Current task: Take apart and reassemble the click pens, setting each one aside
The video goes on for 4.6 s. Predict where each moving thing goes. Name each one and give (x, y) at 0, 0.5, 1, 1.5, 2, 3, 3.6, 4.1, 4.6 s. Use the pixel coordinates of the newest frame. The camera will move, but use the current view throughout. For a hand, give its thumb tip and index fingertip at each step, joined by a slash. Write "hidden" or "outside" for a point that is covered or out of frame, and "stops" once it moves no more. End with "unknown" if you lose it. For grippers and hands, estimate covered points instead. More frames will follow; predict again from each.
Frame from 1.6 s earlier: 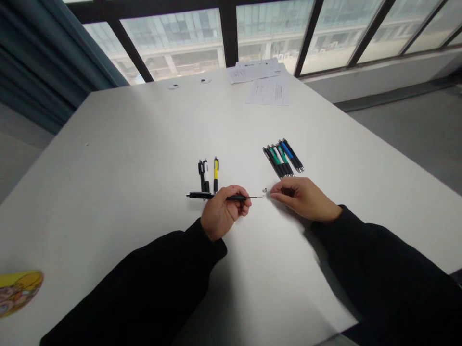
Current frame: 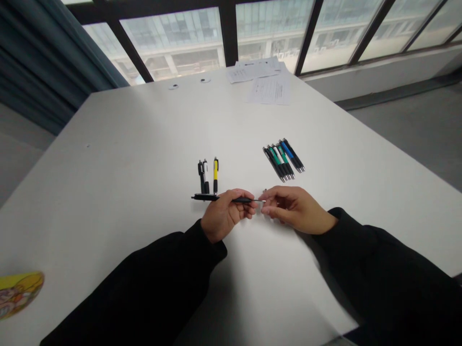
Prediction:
black click pen: (224, 198) (212, 196) (213, 196) (235, 206) (258, 202) (263, 195) (256, 222) (264, 231) (262, 237)
black pen's thin ink refill: (258, 200) (267, 193) (266, 195) (264, 195) (264, 195) (264, 195) (264, 195) (264, 197) (275, 198)
left hand: (243, 192)/(251, 199) (231, 188)/(238, 192) (231, 188)/(239, 192) (253, 201)/(248, 204) (249, 210)/(251, 204) (244, 204)/(244, 197) (264, 216)/(270, 214) (276, 235)/(275, 215) (276, 244)/(265, 231)
right hand: (263, 209)/(262, 204) (281, 194)/(285, 197) (282, 194)/(279, 194) (262, 215)/(260, 208) (282, 197)/(283, 196) (284, 196)/(281, 190) (279, 205)/(277, 203) (277, 196)/(277, 198) (290, 191)/(288, 187)

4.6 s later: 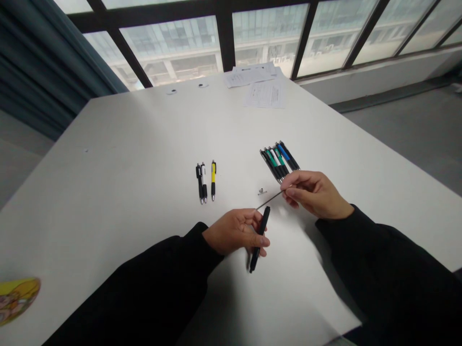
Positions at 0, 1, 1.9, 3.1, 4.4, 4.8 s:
black pen's thin ink refill: (271, 199) (283, 196) (275, 206) hidden hidden hidden
black pen's small spring: (262, 194) (262, 194) (262, 194) (275, 200) (274, 204) hidden
right hand: (286, 192)/(284, 189) (295, 176)/(304, 184) (274, 209)/(273, 204) (272, 190)/(274, 194) (274, 200)/(280, 205) (274, 210)/(275, 206)

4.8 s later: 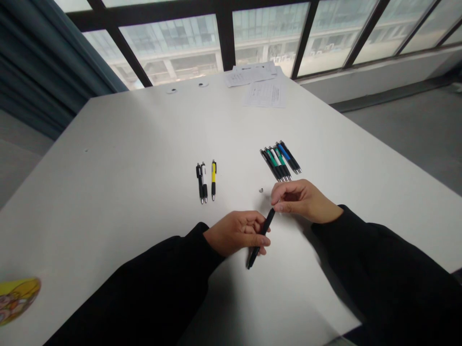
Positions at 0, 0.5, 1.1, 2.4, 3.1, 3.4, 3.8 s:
black click pen: (261, 237) (262, 237) (261, 237) (259, 238) (258, 241) (259, 240) (260, 202)
black pen's silver cone tip: (261, 190) (261, 190) (274, 192) (277, 209) hidden hidden hidden
left hand: (274, 246)/(266, 235) (275, 245)/(268, 234) (274, 245)/(267, 234) (274, 244)/(266, 237) (274, 244)/(266, 237) (275, 243)/(267, 236) (261, 213)/(255, 206)
right hand: (274, 210)/(275, 206) (274, 190)/(260, 185) (275, 195)/(273, 190) (272, 205)/(273, 209) (270, 212)/(285, 217) (271, 210)/(285, 216) (275, 188)/(295, 203)

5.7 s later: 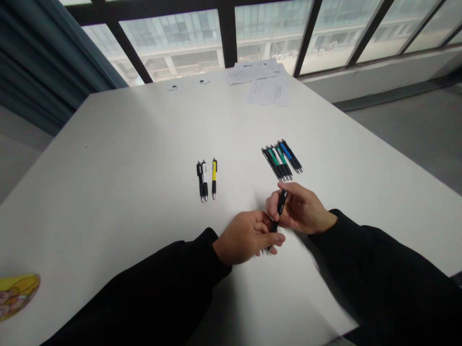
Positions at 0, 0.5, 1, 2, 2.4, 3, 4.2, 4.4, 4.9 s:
black click pen: (276, 219) (257, 198) (261, 173) (267, 166) stops
yellow click pen: (214, 179) (214, 179) (214, 179) (228, 184) (240, 197) (246, 185) (255, 192) (261, 201) (246, 217)
left hand: (288, 239)/(275, 233) (274, 213)/(263, 217) (250, 194)/(242, 186) (220, 188)/(217, 190) (238, 199)/(236, 195) (228, 184)/(225, 185) (234, 188)/(229, 208) (244, 203)/(245, 221) (274, 232)/(265, 225)
right hand: (279, 180)/(277, 213) (267, 198)/(272, 209) (268, 196)/(276, 203) (273, 184)/(281, 193) (272, 187)/(271, 182) (280, 179)/(280, 182) (285, 175)/(292, 195) (287, 172)/(295, 193) (281, 191)/(279, 218)

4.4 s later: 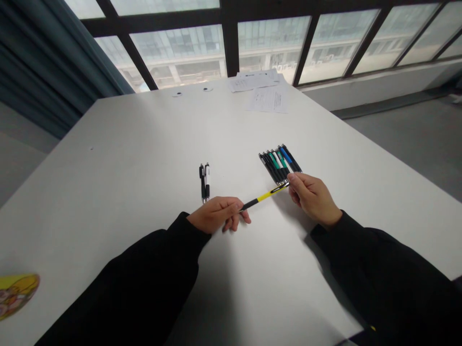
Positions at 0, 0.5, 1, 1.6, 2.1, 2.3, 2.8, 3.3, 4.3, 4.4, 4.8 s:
yellow click pen: (264, 197) (250, 212) (235, 234) (234, 224) (232, 218) (233, 217) (233, 217) (236, 212) (230, 196) stops
yellow pen's silver cone tip: hidden hidden hidden hidden hidden (267, 212) (268, 211) (269, 211) (272, 203) stops
left hand: (246, 203)/(247, 221) (275, 231)/(267, 225) (262, 223)/(251, 233) (262, 216)/(251, 232) (255, 208)/(251, 231) (255, 209)/(255, 231) (256, 209)/(255, 231) (263, 216)/(261, 206) (254, 198)/(244, 204) stops
right hand: (288, 174)/(295, 195) (283, 191)/(281, 218) (268, 214)/(272, 227) (265, 213)/(271, 232) (264, 215)/(266, 224) (265, 217)/(268, 213) (264, 212)/(265, 220) (267, 218)/(271, 212) (274, 207)/(275, 206) (277, 205)/(275, 205) (279, 207)/(271, 206)

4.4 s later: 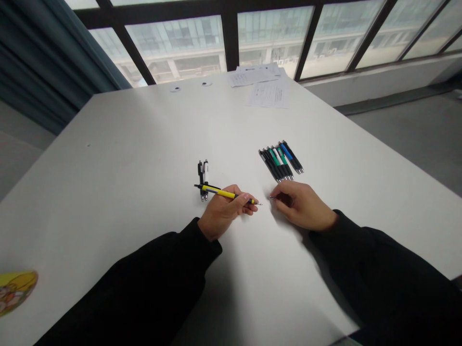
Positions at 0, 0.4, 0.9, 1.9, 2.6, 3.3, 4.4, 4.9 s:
yellow click pen: (226, 194) (228, 195) (228, 194) (219, 191) (223, 193) (210, 189) (240, 206) (253, 200)
yellow pen's thin ink refill: hidden hidden hidden (254, 194) (262, 197) (269, 207) hidden (267, 198)
left hand: (253, 195)/(243, 201) (255, 196)/(245, 202) (255, 195)/(243, 202) (242, 188)/(235, 197) (248, 191)/(239, 199) (233, 181)/(228, 189) (269, 210)/(267, 203) (248, 196)/(246, 197)
right hand: (277, 202)/(274, 202) (278, 205)/(270, 204) (273, 201)/(268, 194) (274, 202)/(273, 198) (271, 201)/(273, 199) (284, 199)/(285, 201) (269, 211)/(269, 208) (276, 209)/(281, 208)

